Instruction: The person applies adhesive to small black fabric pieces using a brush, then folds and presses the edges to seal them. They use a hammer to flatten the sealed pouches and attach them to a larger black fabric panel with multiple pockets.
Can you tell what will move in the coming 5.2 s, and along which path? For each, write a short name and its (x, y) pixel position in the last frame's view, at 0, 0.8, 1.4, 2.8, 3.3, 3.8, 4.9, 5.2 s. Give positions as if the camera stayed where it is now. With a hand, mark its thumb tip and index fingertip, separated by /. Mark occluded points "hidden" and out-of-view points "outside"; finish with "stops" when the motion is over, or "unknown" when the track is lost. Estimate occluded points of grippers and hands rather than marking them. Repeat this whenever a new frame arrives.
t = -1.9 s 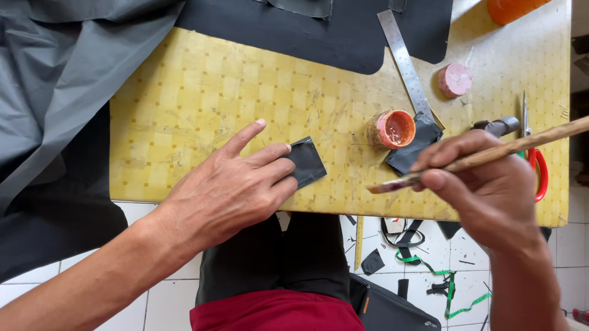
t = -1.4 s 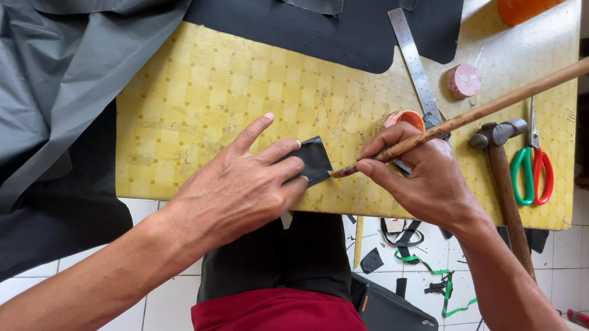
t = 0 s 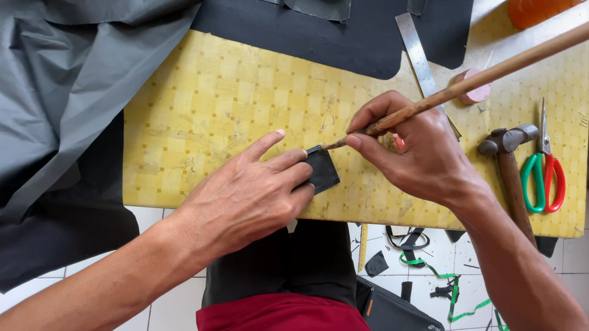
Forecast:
long wooden glue brush: (460, 89) (467, 137) outside (405, 312) (588, 208) (540, 145) (447, 157) (441, 147)
small black fabric piece: (313, 173) (313, 174) (299, 142) (289, 147) stops
small black fabric piece: (440, 159) (440, 159) (440, 159) (381, 233) (348, 165) (334, 168) (331, 166) (329, 165)
left hand: (291, 186)/(289, 199) (288, 185)/(292, 196) (262, 167)/(288, 158) (377, 241)/(370, 222) (351, 199)/(325, 149) (296, 122)/(299, 117) (311, 159)/(303, 149) (313, 159)/(300, 150)
right hand: (348, 140)/(355, 134) (356, 176)/(364, 167) (514, 168)/(537, 165) (370, 283)/(392, 291) (529, 177)/(508, 157) (459, 129)/(443, 134) (365, 162)/(351, 166) (360, 167)/(352, 181)

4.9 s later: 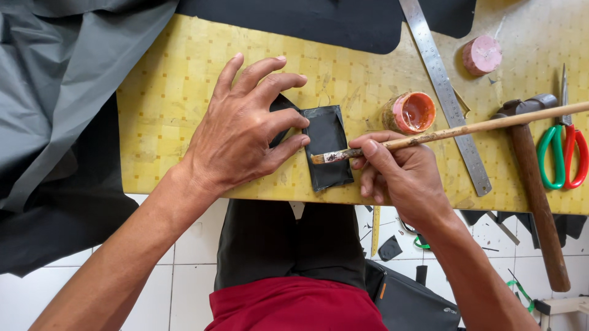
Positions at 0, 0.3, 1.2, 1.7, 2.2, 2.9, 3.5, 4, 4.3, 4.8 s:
long wooden glue brush: (451, 132) (444, 122) (490, 137) (511, 147) (476, 174) (468, 170) (558, 167) outside (555, 104) (482, 139)
small black fabric piece: (328, 147) (326, 146) (345, 133) (327, 139) (336, 143) (338, 142) (344, 143) (337, 149) (335, 145) (328, 145)
left hand: (308, 141)/(299, 132) (309, 141)/(296, 132) (306, 140)/(295, 132) (308, 126)/(296, 118) (305, 128)/(325, 116) (316, 131)/(311, 132) (317, 132)/(311, 134) (319, 114)/(326, 127) (321, 141)/(315, 126) (312, 164)/(308, 132)
right hand: (365, 142)/(351, 147) (360, 147)/(352, 162) (466, 145)/(440, 141) (454, 152)/(441, 142) (391, 150)/(397, 146) (364, 140)/(372, 138) (525, 155)/(508, 153) (497, 93)/(499, 102) (486, 93)/(488, 101) (422, 160)/(424, 152)

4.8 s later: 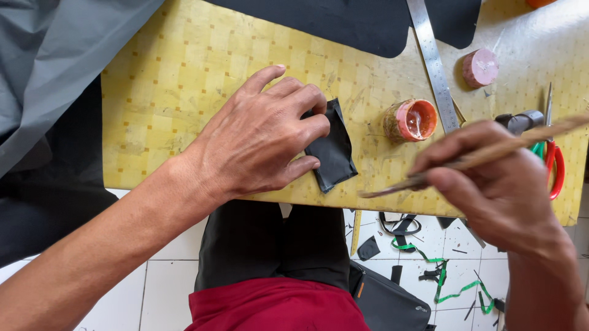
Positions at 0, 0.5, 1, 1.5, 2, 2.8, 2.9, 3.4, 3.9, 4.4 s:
long wooden glue brush: (492, 152) (414, 90) (498, 90) (453, 82) outside (363, 207) (363, 204) (365, 186) (513, 131) (484, 117)
small black fabric piece: (332, 147) (328, 150) (334, 151) (338, 150) (339, 150) (363, 138) (358, 137) (358, 143) (389, 132) (389, 132)
left hand: (313, 165)/(312, 132) (315, 165)/(311, 136) (317, 168)/(316, 139) (318, 169)/(310, 147) (319, 167)/(320, 141) (323, 114)/(346, 117) (312, 100)/(336, 96) (188, 39)/(188, 13) (155, 62)/(151, 44) (162, 73)/(161, 46)
right hand: (429, 169)/(431, 160) (347, 171)/(347, 151) (430, 155)/(429, 131) (390, 139)/(395, 122) (551, 154)/(552, 141) (372, 170)/(367, 155) (371, 168)/(367, 156) (364, 167)/(380, 160) (552, 91)/(545, 65) (462, 119)/(499, 68)

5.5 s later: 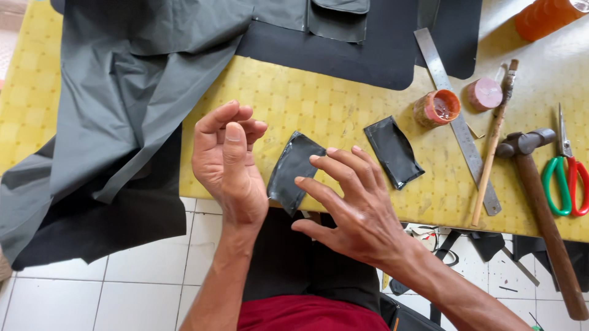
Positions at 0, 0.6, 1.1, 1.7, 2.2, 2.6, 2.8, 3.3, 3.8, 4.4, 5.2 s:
small black fabric piece: (294, 172) (318, 166) (335, 173) (358, 175) (351, 178) (351, 178) (351, 178) (348, 176) (345, 172) stops
left hand: (236, 128)/(237, 109) (215, 206)/(206, 183) (294, 209)/(297, 209) (337, 219)/(341, 214) (370, 224)/(362, 208) (330, 231)/(310, 216) (305, 230)/(294, 222) (323, 185)/(322, 182) (324, 181)/(329, 166) (329, 169)/(323, 169) (320, 154)/(312, 159)
right hand: (290, 222)/(299, 183) (344, 195)/(337, 195) (350, 202)/(357, 202) (390, 196)/(386, 190) (404, 195)/(420, 174) (456, 189)/(518, 157) (475, 214)/(509, 198) (370, 194)/(365, 184) (348, 188)/(349, 174) (340, 186)/(349, 177) (340, 187)/(336, 190)

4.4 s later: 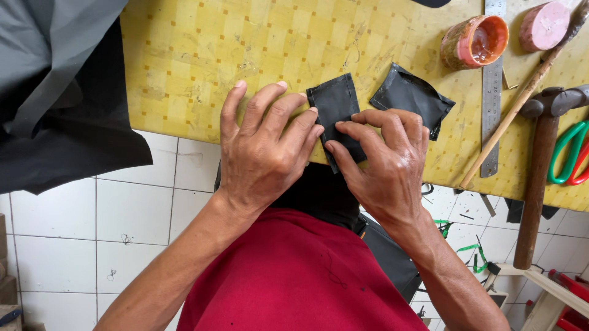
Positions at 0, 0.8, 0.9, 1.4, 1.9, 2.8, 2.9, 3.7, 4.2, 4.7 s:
small black fabric piece: (337, 118) (336, 117) (336, 117) (332, 114) (337, 127) (333, 120) (342, 118) (370, 55) (340, 90) (322, 110)
left hand: (317, 117)/(310, 116) (309, 95)/(297, 103) (305, 89)/(293, 97) (306, 90)/(292, 98) (313, 88)/(298, 94) (277, 114)/(267, 67) (272, 145)/(273, 37) (339, 63)/outside (338, 148)/(364, 141) (324, 176)/(347, 164)
right hand: (329, 136)/(341, 128) (328, 140)/(322, 143) (329, 141)/(321, 144) (334, 139)/(315, 118) (372, 172)/(376, 147) (352, 164)/(349, 160) (369, 152)/(378, 141) (437, 72)/(418, 60) (408, 127)/(448, 89) (338, 166)/(343, 153)

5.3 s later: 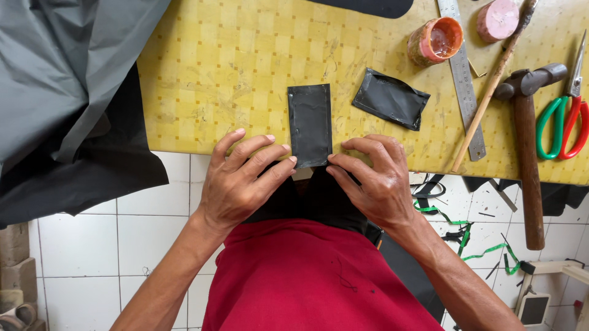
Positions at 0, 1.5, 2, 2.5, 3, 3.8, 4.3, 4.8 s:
left hand: (291, 162)/(293, 160) (294, 158)/(292, 161) (295, 153)/(291, 159) (296, 150)/(290, 160) (295, 152)/(279, 139) (292, 161)/(278, 146) stops
right hand: (330, 161)/(331, 160) (330, 157)/(330, 156) (327, 152)/(330, 154) (326, 150)/(331, 157) (326, 150)/(336, 154) (324, 152)/(307, 164) (340, 157)/(318, 164) (360, 155)/(324, 164)

